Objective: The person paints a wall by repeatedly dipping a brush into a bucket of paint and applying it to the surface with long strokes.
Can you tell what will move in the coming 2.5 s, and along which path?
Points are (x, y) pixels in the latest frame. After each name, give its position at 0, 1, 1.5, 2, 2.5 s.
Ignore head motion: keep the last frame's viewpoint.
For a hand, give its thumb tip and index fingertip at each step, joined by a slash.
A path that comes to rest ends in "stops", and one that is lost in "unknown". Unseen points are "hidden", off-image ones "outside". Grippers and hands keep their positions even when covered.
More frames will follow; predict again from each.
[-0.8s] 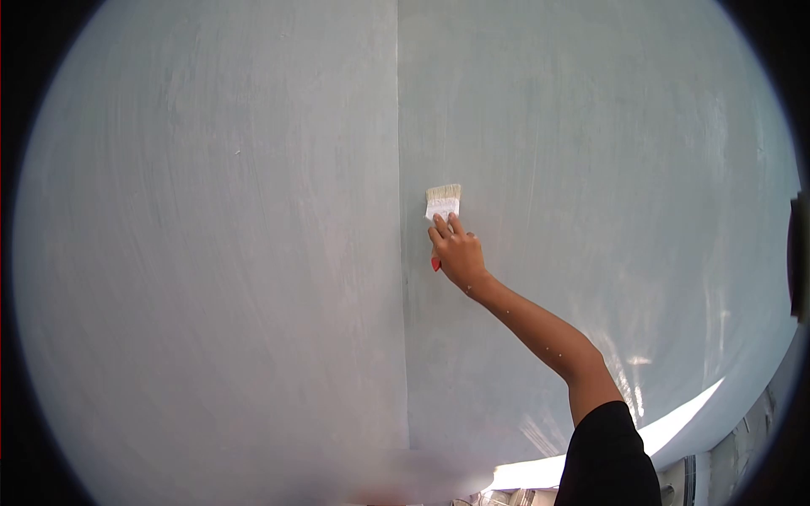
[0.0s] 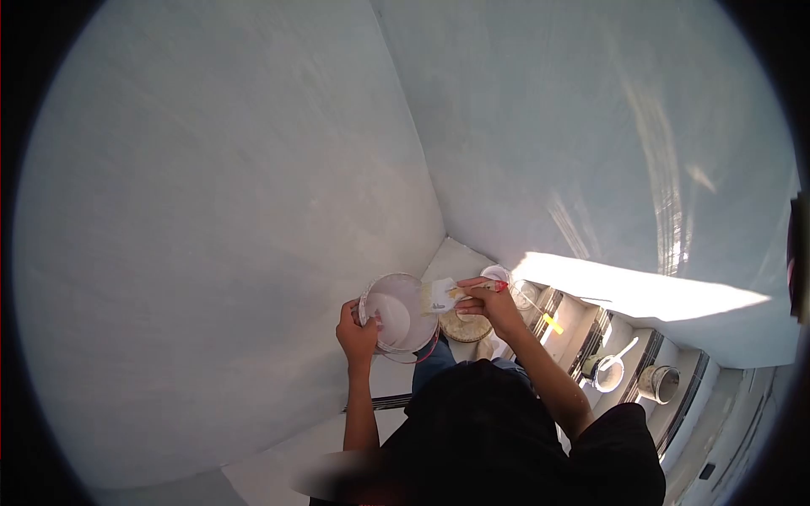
white paintbrush with red-tipped handle: (456, 292) (437, 294) (455, 268) (458, 117) outside
small paint bucket with blue and red label: (400, 316) (442, 304) (434, 292) (413, 249) (406, 259)
left hand: (370, 320)/(358, 305) (429, 315)/(421, 295) (397, 301)/(388, 286) (376, 261)/(363, 247) (381, 267)/(366, 259)
right hand: (468, 288)/(458, 284) (428, 293)/(426, 289) (471, 261)/(463, 258) (485, 100)/(476, 100) unknown

